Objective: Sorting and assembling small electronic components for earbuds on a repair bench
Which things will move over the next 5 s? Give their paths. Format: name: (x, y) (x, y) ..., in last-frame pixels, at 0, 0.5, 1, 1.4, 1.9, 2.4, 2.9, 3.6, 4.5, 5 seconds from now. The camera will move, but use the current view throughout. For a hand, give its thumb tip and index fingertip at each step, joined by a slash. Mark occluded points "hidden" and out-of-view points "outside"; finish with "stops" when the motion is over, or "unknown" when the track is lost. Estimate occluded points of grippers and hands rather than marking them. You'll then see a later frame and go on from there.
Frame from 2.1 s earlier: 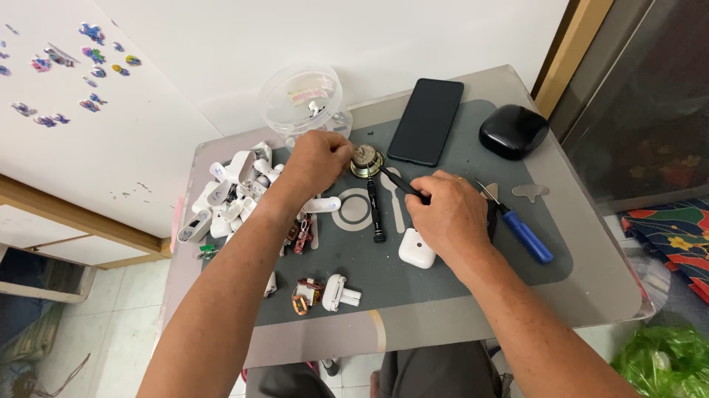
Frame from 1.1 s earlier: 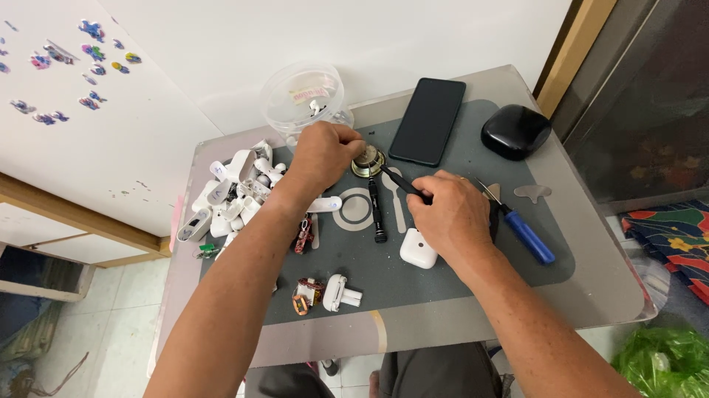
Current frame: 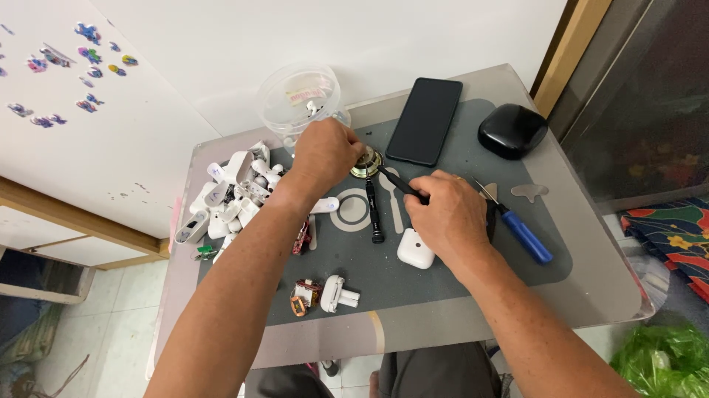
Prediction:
left hand: (360, 146)/(361, 146) (356, 146)/(360, 143) (348, 136)/(354, 138) (350, 151)/(359, 148) (346, 148)/(351, 149) (346, 155)/(356, 150) (343, 154)/(351, 152) (348, 158)/(357, 159) (377, 149)/(373, 165) unknown
right hand: (409, 197)/(412, 184) (410, 198)/(412, 185) (412, 199)/(414, 187) (411, 200)/(413, 187) (409, 200)/(413, 188) (410, 200)/(413, 188) (410, 199)/(413, 187) (410, 198)/(413, 187) (432, 185)/(434, 172) unknown

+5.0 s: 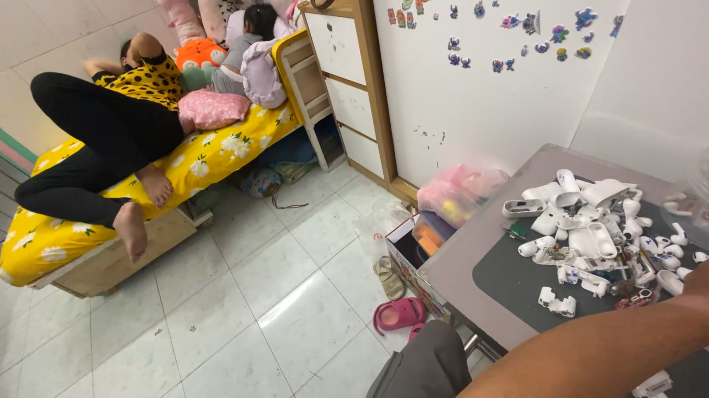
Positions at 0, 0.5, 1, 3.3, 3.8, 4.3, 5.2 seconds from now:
circuit board with copper coil: (543, 337) (543, 337) (543, 337) (543, 337) (543, 337) (543, 337) (563, 338)

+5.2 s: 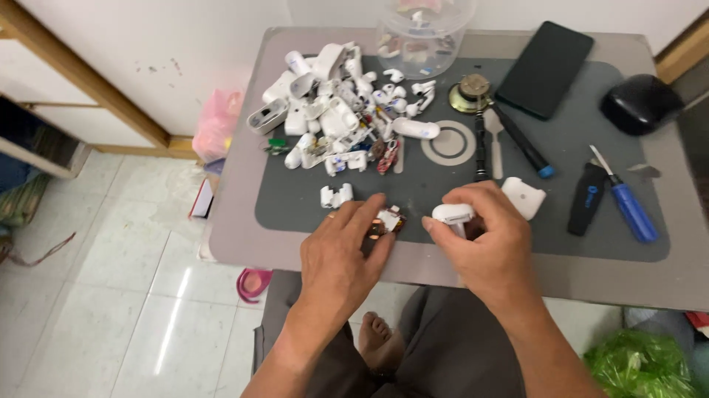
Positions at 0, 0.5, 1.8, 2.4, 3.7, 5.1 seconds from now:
circuit board with copper coil: (387, 222) (398, 213) (384, 207) (403, 232) (407, 239) (411, 196)
small white plastic inner frame: (337, 196) (337, 196) (337, 196) (337, 196) (350, 191) (380, 201)
white earbud case lid with two tubes: (452, 216) (424, 215) (441, 198) (447, 192) stops
left hand: (388, 232)/(381, 199) (396, 225)/(401, 191) (382, 218)/(380, 205) (366, 237)/(364, 224) (348, 207)/(342, 167) (380, 214)/(375, 177)
right hand: (429, 219)/(442, 200) (427, 208)/(414, 183) (434, 211)/(434, 186) (466, 204)/(465, 191) (436, 227)/(396, 221) (413, 213)/(417, 174)

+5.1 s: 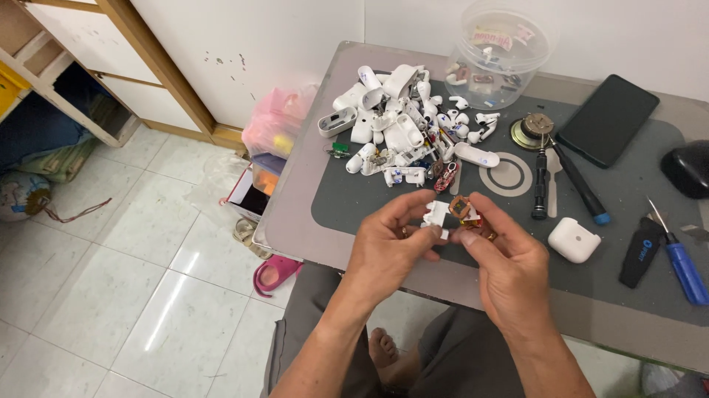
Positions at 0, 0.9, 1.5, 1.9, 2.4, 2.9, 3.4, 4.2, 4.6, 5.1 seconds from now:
circuit board with copper coil: (470, 218) (479, 203) (469, 207) (475, 208) (469, 203) (473, 233) (483, 241) (474, 228) (463, 218) (466, 217)
small white plastic inner frame: (436, 218) (453, 216) (465, 210) (468, 217) (461, 221) (468, 245) (475, 254) (464, 242) (458, 232) (459, 229)
left hand: (436, 229)/(435, 194) (450, 232)/(447, 195) (451, 217)/(459, 188) (451, 220)/(466, 200) (463, 232)/(461, 201) (466, 243)/(469, 222) (463, 242)/(480, 228) (461, 239)/(469, 218) (464, 245)/(471, 221) (459, 238)/(465, 212)
right hand: (466, 235)/(473, 198) (479, 221)/(472, 200) (482, 225)/(458, 215) (493, 222)/(459, 218) (464, 236)/(461, 208) (458, 250)/(466, 222) (461, 247)/(464, 224) (481, 243)/(473, 219) (480, 232)/(471, 221) (477, 232)/(475, 208)

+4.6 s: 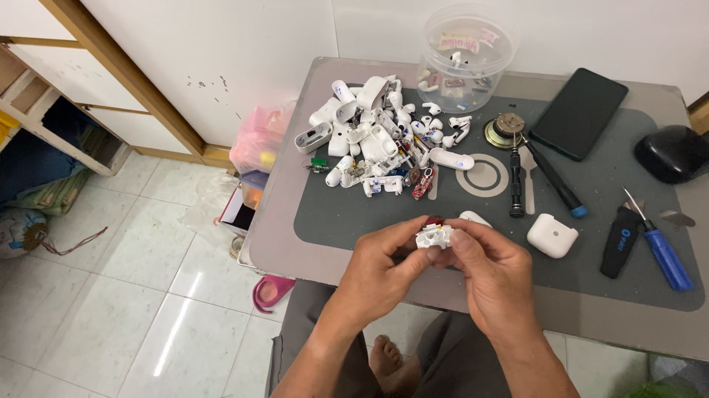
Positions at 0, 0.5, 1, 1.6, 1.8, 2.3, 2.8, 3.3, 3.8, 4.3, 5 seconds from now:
circuit board with copper coil: (434, 223) (437, 222) (438, 235) (405, 212) (413, 214) (429, 219) (432, 223) (432, 220) (435, 227) (413, 206) (424, 215)
small white plastic inner frame: (433, 237) (433, 234) (447, 249) (448, 222) (436, 218) (440, 225) (431, 232) (434, 233) (431, 236) (415, 220) (424, 231)
left hand: (438, 250)/(444, 225) (431, 243)/(436, 218) (436, 248)/(439, 236) (402, 216)/(400, 207) (415, 227)/(410, 226) (427, 238)/(426, 216) (421, 242)/(430, 225) (423, 236)/(433, 219) (425, 247)/(435, 221) (415, 230)/(422, 212) (416, 241)/(420, 218)
right hand: (456, 235)/(448, 224) (452, 236)/(451, 211) (463, 243)/(450, 219) (445, 228)/(442, 220) (436, 222)/(432, 211) (449, 229)/(435, 221) (445, 234)/(430, 220) (445, 231)/(432, 232) (443, 239)/(433, 228) (451, 233)/(448, 216) (430, 245)/(419, 239)

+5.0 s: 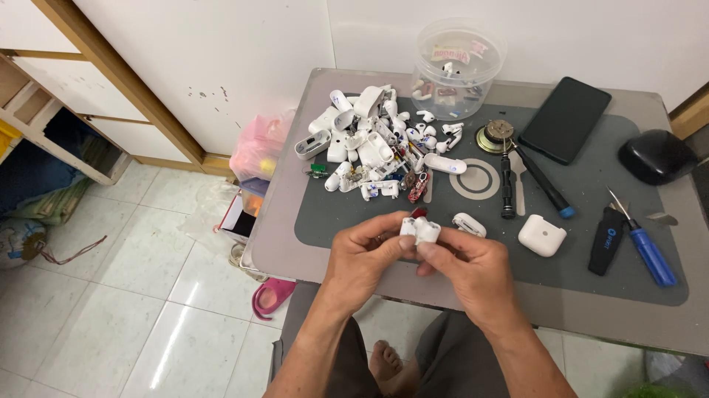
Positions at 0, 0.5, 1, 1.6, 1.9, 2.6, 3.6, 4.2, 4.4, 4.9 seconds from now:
circuit board with copper coil: (420, 216) (414, 246) (413, 255) (422, 240) (418, 238) (410, 235) (438, 252) (442, 254) (441, 254) (433, 261)
small white plastic inner frame: (420, 231) (411, 258) (408, 263) (416, 246) (407, 241) (398, 232) (429, 253) (432, 255) (432, 256) (440, 265)
white earbud case lid with two tubes: (469, 226) (469, 226) (469, 226) (469, 226) (469, 226) (469, 226) (493, 227) (470, 232) (467, 236) (466, 256)
left hand: (412, 240)/(416, 219) (408, 238)/(413, 243) (406, 242)/(406, 250) (419, 270)/(412, 223) (419, 261)/(397, 217) (398, 245)/(405, 212) (441, 275)/(430, 224) (447, 275)/(429, 224) (447, 276)/(438, 231) (450, 287)/(450, 239)
right hand: (426, 244)/(416, 239) (418, 261)/(414, 251) (423, 262)/(425, 249) (426, 256)/(433, 244) (424, 245)/(429, 239) (503, 254)/(497, 212) (491, 239)/(503, 195) (472, 252)/(479, 212) (472, 256)/(474, 225) (477, 267)/(465, 250)

